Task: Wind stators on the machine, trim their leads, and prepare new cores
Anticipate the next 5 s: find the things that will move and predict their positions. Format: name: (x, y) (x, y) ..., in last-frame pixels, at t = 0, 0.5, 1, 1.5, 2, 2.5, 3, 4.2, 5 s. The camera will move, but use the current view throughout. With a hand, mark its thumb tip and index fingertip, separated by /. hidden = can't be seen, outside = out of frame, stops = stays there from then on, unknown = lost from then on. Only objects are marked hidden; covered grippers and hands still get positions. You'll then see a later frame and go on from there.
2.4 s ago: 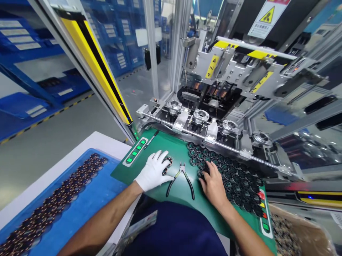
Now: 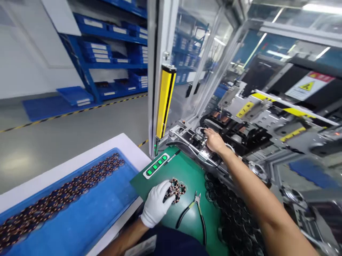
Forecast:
black unwound stator core: hidden (232, 233) (222, 222) (232, 144) (230, 145) stops
black unwound stator core: hidden hidden hidden hidden hidden hidden hidden (276, 167) (264, 165)
right hand: (199, 135)/(200, 129) (237, 227)/(234, 218) (225, 227)/(221, 224) (229, 144)/(229, 142) (225, 146)/(225, 143) (224, 147)/(224, 144) (229, 153)/(225, 150) (265, 169)/(262, 168) (254, 166)/(254, 163)

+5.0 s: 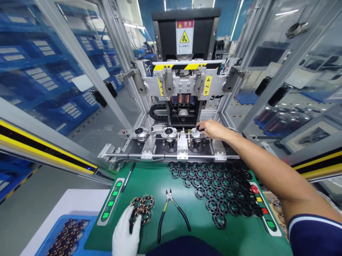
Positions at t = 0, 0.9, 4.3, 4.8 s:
copper-wound stator: (135, 214) (135, 214) (128, 226) (116, 239)
left hand: (138, 217)/(134, 207) (139, 216)/(134, 206) (131, 226)/(120, 215) (123, 231)/(101, 235)
right hand: (196, 132)/(197, 130) (210, 174)/(206, 164) unknown

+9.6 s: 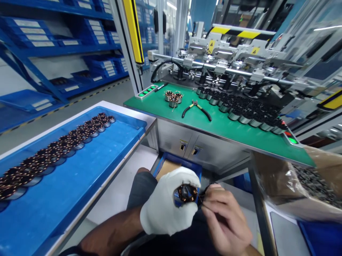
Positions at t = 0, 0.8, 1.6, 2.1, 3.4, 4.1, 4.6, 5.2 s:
copper-wound stator: (187, 194) (194, 193) (196, 197) (198, 197) (191, 184) (199, 183) (199, 190) (184, 169)
left hand: (192, 202)/(198, 190) (205, 199)/(205, 184) (193, 180)/(193, 209) (171, 163)/(181, 164) (173, 169)/(183, 153) (193, 204)/(197, 178) (199, 207)/(201, 182) (184, 178)/(185, 160)
right hand: (207, 207)/(205, 205) (209, 206)/(208, 205) (214, 199)/(211, 204) (216, 199)/(213, 204) (212, 182)/(210, 189) (210, 171)/(213, 183) (207, 179)/(210, 189) (202, 188)/(202, 193)

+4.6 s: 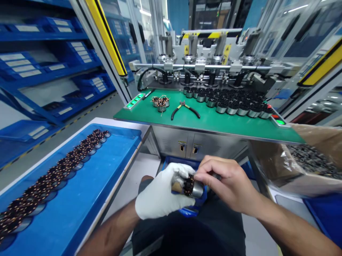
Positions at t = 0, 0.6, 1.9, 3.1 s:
black and green wire cutters: (184, 108) (184, 108) (196, 137) (196, 193)
copper-wound stator: (193, 187) (177, 170) (146, 176) (168, 173)
left hand: (196, 204)/(196, 179) (179, 178)/(176, 161) (151, 182)/(143, 171) (171, 180)/(168, 167)
right hand: (197, 175)/(201, 184) (195, 185)/(196, 189) (202, 149)/(194, 131) (196, 212)/(187, 186)

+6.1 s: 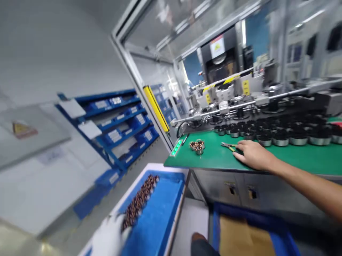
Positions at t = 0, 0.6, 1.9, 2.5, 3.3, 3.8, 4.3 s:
black and green wire cutters: (231, 148) (232, 151) (232, 156) stops
copper-wound stator: (199, 149) (198, 149) (233, 217) (242, 235) outside (244, 247) (243, 254)
right hand: (232, 153)/(234, 151) (231, 153)/(231, 148) outside (268, 243)/outside (257, 233)/(260, 241) (268, 248)/outside (271, 247)/(268, 254)

